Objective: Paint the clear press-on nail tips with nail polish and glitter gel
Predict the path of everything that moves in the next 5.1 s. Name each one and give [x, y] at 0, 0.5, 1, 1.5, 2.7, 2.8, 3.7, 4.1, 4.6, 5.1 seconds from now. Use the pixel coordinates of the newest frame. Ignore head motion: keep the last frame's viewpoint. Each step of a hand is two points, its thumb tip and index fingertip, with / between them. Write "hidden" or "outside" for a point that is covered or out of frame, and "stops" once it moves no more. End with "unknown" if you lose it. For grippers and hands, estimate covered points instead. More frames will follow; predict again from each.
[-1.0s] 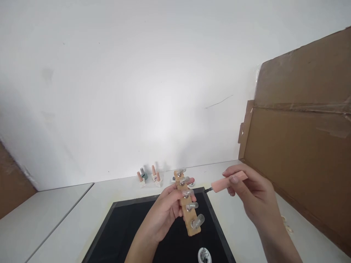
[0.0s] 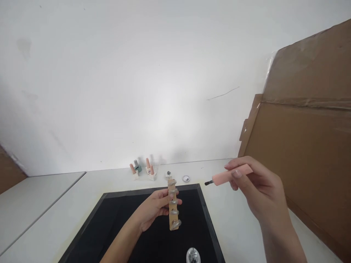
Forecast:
peach-handled nail polish brush: [229, 175] [209, 174] [217, 169] [219, 169] [226, 173] [232, 174] [219, 175] [216, 180] [217, 176] [218, 181]
wooden nail tip stand: hidden [161, 219] [169, 212] [175, 223] stops
clear nail tip on metal peg: [173, 192] [169, 209] [167, 210] [167, 210] [152, 198] [146, 190] [184, 180] [190, 180] [194, 188] [196, 187]
clear nail tip on metal peg: [173, 183] [168, 201] [168, 201] [170, 202] stops
left hand: [178, 193]/[180, 194] [168, 212]/[169, 212] [167, 211]/[167, 211] [169, 210]/[168, 207] [155, 196]/[155, 196] [151, 190]/[149, 191] [179, 181]/[183, 180] [185, 182]/[189, 183] [188, 187]/[192, 190] [188, 185]/[195, 187]
right hand: [228, 167]/[225, 174] [208, 165]/[209, 175] [216, 161]/[215, 170] [219, 161]/[218, 171] [226, 161]/[226, 174] [232, 163]/[230, 176] [226, 169]/[217, 173] [221, 179]/[215, 178] [222, 175]/[215, 173] [220, 179]/[215, 180]

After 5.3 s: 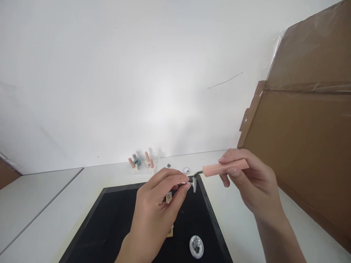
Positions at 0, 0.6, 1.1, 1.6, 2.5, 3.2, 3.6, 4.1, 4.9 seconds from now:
clear nail tip on metal peg: [194, 183] [197, 184] [194, 180] [185, 177] [184, 185] [182, 179] [180, 174] [179, 173] [186, 175]
left hand: [183, 182]/[192, 183] [188, 184]/[193, 186] [184, 183]/[185, 186] [178, 183]/[186, 183] [181, 181]/[179, 178] [180, 179]/[176, 181] [178, 176]/[174, 176] [179, 172]/[178, 175] [189, 178]/[190, 182]

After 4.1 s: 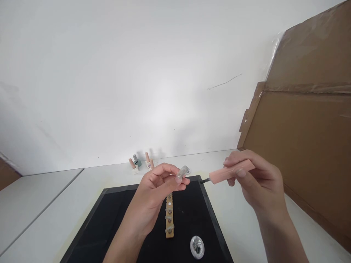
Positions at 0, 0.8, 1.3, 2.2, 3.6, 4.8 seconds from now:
peach-handled nail polish brush: [228, 172] [223, 169] [221, 170] [222, 170] [224, 171] [223, 174]
clear nail tip on metal peg: [183, 173] [190, 175] [194, 175] [190, 174] [190, 181] [192, 182]
left hand: [183, 173]/[182, 175] [193, 178]/[193, 182] [197, 177]/[196, 182] [191, 177]/[191, 183] [191, 182]/[189, 184] [193, 181]/[190, 182]

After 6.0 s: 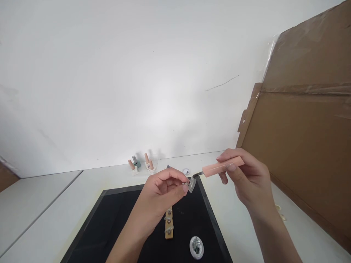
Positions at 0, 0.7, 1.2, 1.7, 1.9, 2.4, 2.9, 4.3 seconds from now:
clear nail tip on metal peg: [191, 184] [194, 182] [193, 183] [196, 183] [196, 185] [197, 180] [198, 185] [196, 184]
right hand: [224, 162]/[218, 164] [221, 165]/[216, 169] [226, 161]/[221, 165] [220, 161]/[216, 165] [221, 159]/[217, 162] [222, 169]/[218, 172] [221, 163]/[218, 167] [224, 165]/[218, 168]

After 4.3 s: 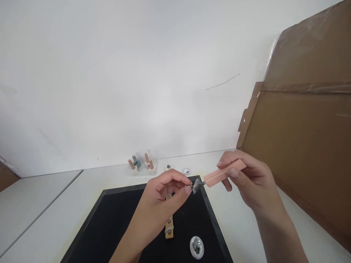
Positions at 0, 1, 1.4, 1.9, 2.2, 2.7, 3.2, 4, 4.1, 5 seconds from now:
peach-handled nail polish brush: [221, 174] [223, 172] [225, 171] [220, 175] [220, 174] [221, 173] [221, 173] [222, 171] [224, 171] [227, 178]
clear nail tip on metal peg: [196, 186] [194, 190] [191, 189] [192, 183] [191, 182] [188, 181] [187, 179] [178, 176] [174, 174] [150, 191]
left hand: [191, 185]/[191, 187] [190, 188]/[190, 191] [188, 187]/[187, 191] [192, 184]/[191, 187] [192, 182]/[190, 187] [189, 182]/[188, 187] [190, 182]/[189, 186] [180, 177]/[179, 181] [176, 177]/[174, 179] [153, 192]/[154, 189]
right hand: [225, 167]/[219, 170] [228, 167]/[220, 169] [231, 164]/[223, 168] [226, 171]/[217, 171] [225, 169]/[217, 170] [226, 168]/[218, 169] [227, 169]/[219, 170] [229, 167]/[221, 167] [231, 167]/[224, 168] [241, 174]/[226, 169]

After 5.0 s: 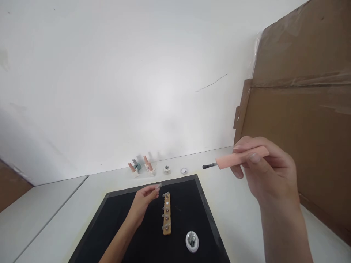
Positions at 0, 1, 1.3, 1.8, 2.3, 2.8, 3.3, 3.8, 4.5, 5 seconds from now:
clear nail tip on metal peg: [159, 188] [166, 200] [168, 200] [169, 200] [169, 204] stops
clear nail tip on metal peg: [166, 195] [166, 195] [166, 195] [166, 195] [166, 195] [168, 194] [169, 193] [168, 195] [153, 186] [139, 184]
left hand: [162, 188]/[161, 186] [169, 198]/[169, 197] [170, 199]/[170, 196] [170, 199]/[170, 195] [166, 197]/[165, 194] [170, 195]/[169, 192] [169, 194]/[169, 190] [169, 194]/[169, 191] [157, 184]/[158, 181] [162, 175]/[157, 174]
right hand: [249, 153]/[236, 151] [249, 151]/[238, 151] [250, 151]/[242, 157] [249, 151]/[240, 152] [250, 151]/[240, 152] [249, 151]/[240, 152] [246, 150]/[237, 151] [245, 149]/[235, 149] [243, 150]/[234, 152] [242, 151]/[233, 155]

